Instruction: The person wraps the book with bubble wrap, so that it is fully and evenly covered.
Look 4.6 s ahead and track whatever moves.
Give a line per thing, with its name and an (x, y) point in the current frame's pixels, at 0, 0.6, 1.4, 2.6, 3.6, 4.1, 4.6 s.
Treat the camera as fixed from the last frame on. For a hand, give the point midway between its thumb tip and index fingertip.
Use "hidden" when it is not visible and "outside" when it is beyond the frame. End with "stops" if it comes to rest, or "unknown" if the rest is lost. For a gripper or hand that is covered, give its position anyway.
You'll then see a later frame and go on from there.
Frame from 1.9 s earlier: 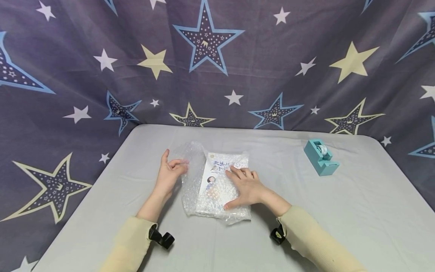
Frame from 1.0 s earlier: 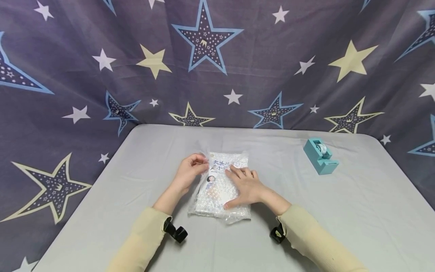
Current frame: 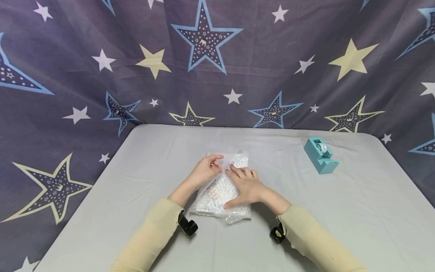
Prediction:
left hand: (218, 163) (221, 166) (222, 169) (227, 172) stops
right hand: (221, 186) (222, 187) (230, 181) (271, 172) (309, 154) (320, 153) (324, 156)

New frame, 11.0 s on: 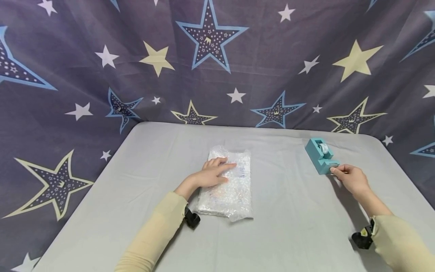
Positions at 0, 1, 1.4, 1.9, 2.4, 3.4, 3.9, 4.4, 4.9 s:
piece of clear tape: hidden (335, 172) (332, 174) (329, 174) (318, 176) (296, 175) (287, 173) (279, 171) (271, 171)
right hand: (328, 170) (331, 171) (328, 173) (324, 174) (315, 175) (292, 173) (283, 172) (275, 170) (267, 170)

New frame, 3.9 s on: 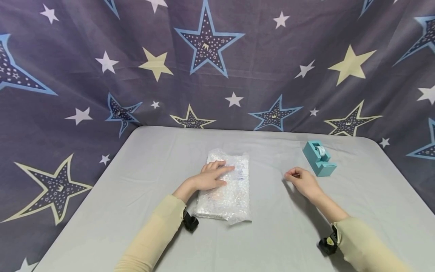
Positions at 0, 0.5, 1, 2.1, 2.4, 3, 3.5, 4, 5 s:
piece of clear tape: (285, 176) (277, 174) (269, 174) (256, 175) (254, 176) (247, 173) (242, 174) (239, 174) (235, 176)
right hand: (281, 175) (273, 173) (265, 173) (252, 173) (250, 174) (244, 173) (238, 174) (235, 174) (231, 178)

